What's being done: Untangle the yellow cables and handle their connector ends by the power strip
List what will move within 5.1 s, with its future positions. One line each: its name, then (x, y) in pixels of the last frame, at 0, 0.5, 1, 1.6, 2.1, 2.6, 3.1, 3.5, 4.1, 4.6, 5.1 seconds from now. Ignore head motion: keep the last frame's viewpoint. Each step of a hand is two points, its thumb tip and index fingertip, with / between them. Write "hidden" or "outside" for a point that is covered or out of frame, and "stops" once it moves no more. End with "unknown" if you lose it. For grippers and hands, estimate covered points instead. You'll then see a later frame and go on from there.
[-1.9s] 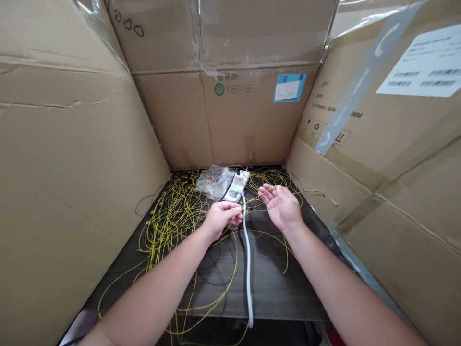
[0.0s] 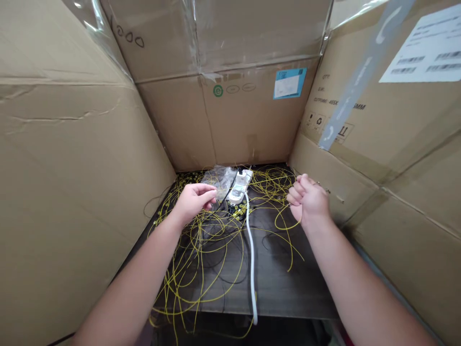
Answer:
yellow cable with connector: (258, 200) (246, 206) (292, 169) (268, 186) hidden hidden hidden hidden hidden hidden hidden
left hand: (218, 193)/(218, 192) (245, 210)/(247, 211) (232, 201)/(234, 202) (237, 208)/(237, 209) (201, 180)/(203, 184) (184, 193)/(186, 193) (185, 185)/(182, 188) (186, 186)/(183, 189) (187, 180)/(185, 183) (190, 189)/(187, 188) (189, 171)/(190, 174)
right hand: (304, 172)/(300, 181) (246, 215)/(241, 205) (285, 177)/(279, 183) (263, 167)/(273, 145) (272, 197)/(272, 190) (263, 207)/(261, 207) (261, 209)/(258, 208) (260, 209)/(256, 211) stops

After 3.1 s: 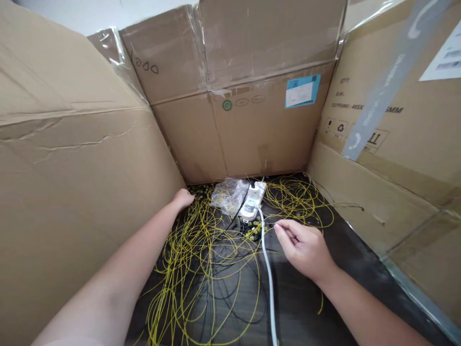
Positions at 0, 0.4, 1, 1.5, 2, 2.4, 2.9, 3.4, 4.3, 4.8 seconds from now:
yellow cable with connector: hidden hidden hidden hidden (198, 193) (239, 219) (259, 236) (255, 236) (251, 227) (253, 233)
left hand: (196, 199)/(193, 202) (196, 199)/(194, 203) (197, 193)/(196, 196) (201, 202)/(198, 201) (200, 184)/(200, 187) (242, 200)/(241, 207) (262, 239)/(260, 243) (255, 239)/(253, 246) (248, 229)/(247, 238) (253, 235)/(255, 239)
right hand: (279, 230)/(275, 229) (277, 231)/(273, 232) (275, 232)/(272, 233) (274, 230)/(272, 233) (275, 230)/(273, 232) (273, 233)/(269, 228) (265, 240)/(258, 238) (260, 239)/(256, 240) (258, 225)/(256, 222) (258, 235)/(258, 244)

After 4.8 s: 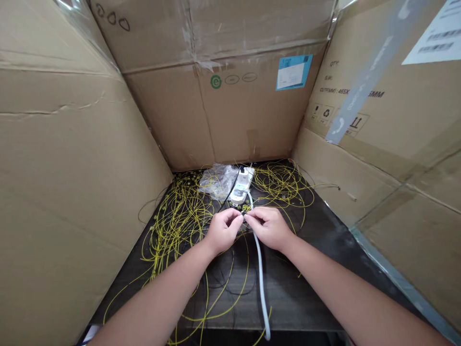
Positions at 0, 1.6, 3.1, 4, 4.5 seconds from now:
yellow cable with connector: (243, 215) (257, 157) (295, 158) (280, 165) hidden
left hand: (244, 217)/(245, 221) (188, 160)/(191, 167) (200, 188)/(203, 192) (243, 208)/(242, 208) (245, 209)/(241, 211)

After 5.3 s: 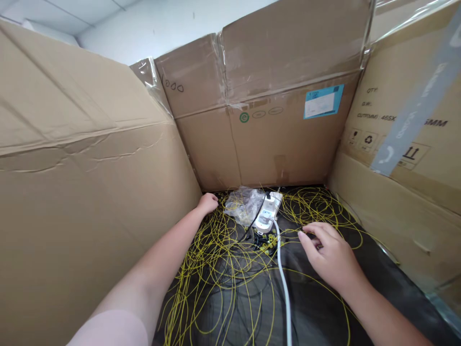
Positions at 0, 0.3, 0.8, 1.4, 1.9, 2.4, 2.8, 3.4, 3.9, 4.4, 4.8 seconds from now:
yellow cable with connector: hidden hidden (215, 199) (247, 213) (284, 247) (280, 251) (284, 259) (279, 250) (279, 245) stops
left hand: (216, 204)/(220, 202) (220, 209)/(224, 205) (217, 197)/(216, 195) (253, 209)/(252, 207) (295, 258)/(293, 244) (279, 256)/(281, 247) (284, 262)/(292, 256) (279, 248)/(280, 250) stops
right hand: (301, 235)/(303, 232) (299, 236)/(300, 234) (299, 236)/(300, 234) (291, 246)/(288, 239) (283, 254)/(291, 267) (280, 256)/(291, 270) (277, 264)/(287, 277) (281, 252)/(286, 267) (284, 250)/(287, 261) (293, 250)/(289, 256) (292, 254)/(285, 252)

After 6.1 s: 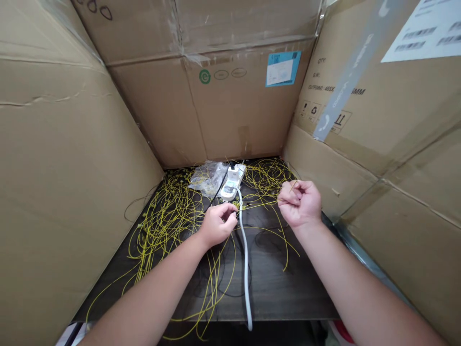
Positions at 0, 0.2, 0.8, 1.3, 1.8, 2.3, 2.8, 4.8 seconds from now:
yellow cable with connector: (258, 205) (255, 203) (251, 203) (244, 202) (244, 202) (258, 197) (248, 193) (263, 193)
right hand: (295, 183)/(301, 192) (275, 188)/(281, 196) (266, 193)/(269, 198) (253, 202)/(249, 202) (253, 203)/(248, 206) (279, 183)/(276, 186) (260, 196)/(256, 195) unknown

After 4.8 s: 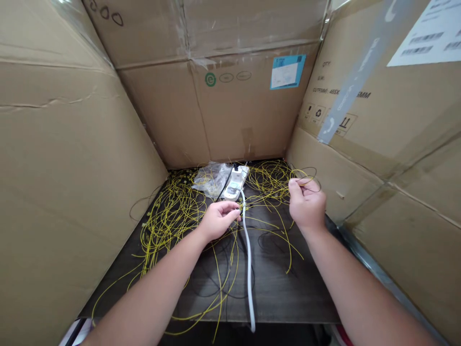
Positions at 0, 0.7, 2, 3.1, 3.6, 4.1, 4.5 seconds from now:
yellow cable with connector: (267, 194) (294, 109) (275, 190) hidden hidden hidden hidden
tangled bunch of yellow cables: (169, 218) (169, 218) (169, 218) (169, 218) (178, 236) (179, 222) hidden
left hand: (242, 212)/(241, 209) (234, 208)/(236, 206) (237, 211)/(235, 219) (184, 183)/(179, 192) (189, 188)/(177, 178) (195, 230)/(173, 216) unknown

